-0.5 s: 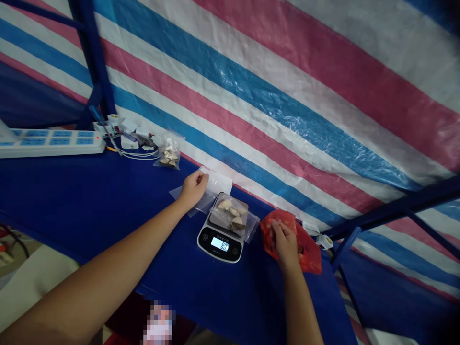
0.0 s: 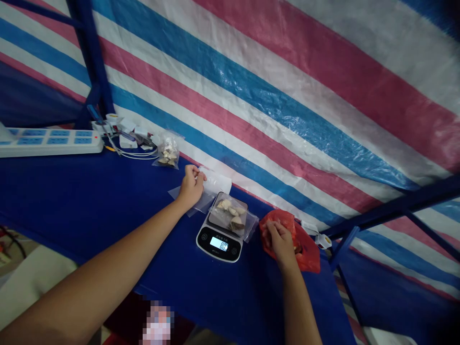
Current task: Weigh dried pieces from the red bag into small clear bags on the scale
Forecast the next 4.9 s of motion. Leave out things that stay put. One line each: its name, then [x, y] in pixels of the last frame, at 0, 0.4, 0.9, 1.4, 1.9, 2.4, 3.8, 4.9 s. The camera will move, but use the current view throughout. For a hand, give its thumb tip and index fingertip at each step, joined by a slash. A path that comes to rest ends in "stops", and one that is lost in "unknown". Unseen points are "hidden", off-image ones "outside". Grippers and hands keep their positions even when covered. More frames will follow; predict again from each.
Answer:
small clear bag of pale dried pieces: [234, 216] [234, 216] [234, 216] [239, 218] [243, 223] [231, 189] [235, 212] [235, 212]
red plastic bag: [295, 242] [295, 242] [295, 242] [295, 242] [295, 242] [295, 242] [295, 242] [282, 238]
left hand: [201, 174]/[197, 173] [201, 176]/[197, 175] [204, 176]/[200, 174] [241, 229]/[247, 194] [269, 237]/[271, 198] [253, 194]/[260, 169] [205, 177]/[200, 181] [201, 182]/[200, 178]
right hand: [267, 220]/[263, 229] [262, 231]/[254, 230] [260, 232]/[252, 230] [259, 224]/[253, 222] [295, 233]/[288, 223] [272, 226]/[265, 223] [268, 221]/[270, 234] [300, 229]/[293, 238]

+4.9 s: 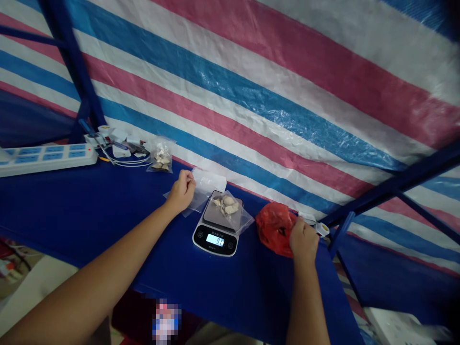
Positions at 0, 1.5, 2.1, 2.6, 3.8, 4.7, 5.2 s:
red plastic bag: [277, 229] [290, 232] stops
left hand: [194, 183]/[192, 180] [197, 185]/[196, 182] [207, 190]/[209, 186] [214, 197]/[216, 195] [190, 178]/[185, 177] [190, 178]/[186, 179] [222, 201]/[224, 187]
right hand: [294, 219]/[288, 229] [268, 218]/[273, 217] [246, 222]/[250, 224] [237, 215]/[236, 214] [264, 212]/[276, 228] [261, 214]/[270, 227] [252, 216]/[261, 227]

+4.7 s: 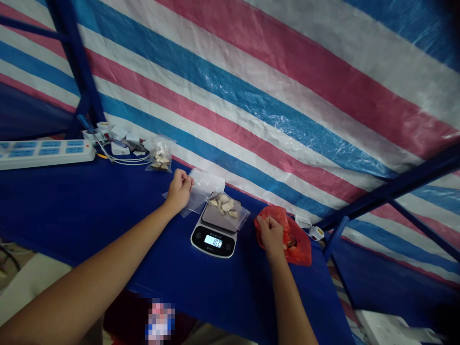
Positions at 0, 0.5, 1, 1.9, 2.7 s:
small clear bag of pale dried pieces: [226, 208] [227, 207] [233, 210] [162, 154] [162, 155]
left hand: [190, 178]/[186, 179] [221, 203]/[224, 188] [240, 206]/[247, 207] [165, 149]/[159, 150] [201, 176]/[201, 176]
right hand: [259, 216]/[268, 229] [250, 218]/[258, 229] [253, 217]/[260, 228] [253, 217]/[262, 229] [254, 218]/[263, 230]

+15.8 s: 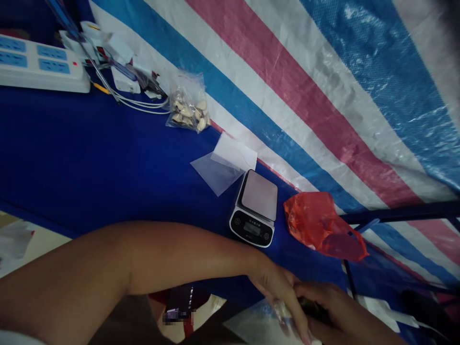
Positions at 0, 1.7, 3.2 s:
small clear zip bag: [262, 324] [283, 308] [291, 294]
handful of dried pieces: [312, 309] outside [302, 300]
left hand: [288, 340]/[309, 335] [317, 314]/[315, 294] [333, 263]/[337, 282]
right hand: [294, 319]/[279, 310] [367, 312]/[362, 308] [327, 280]/[326, 264]

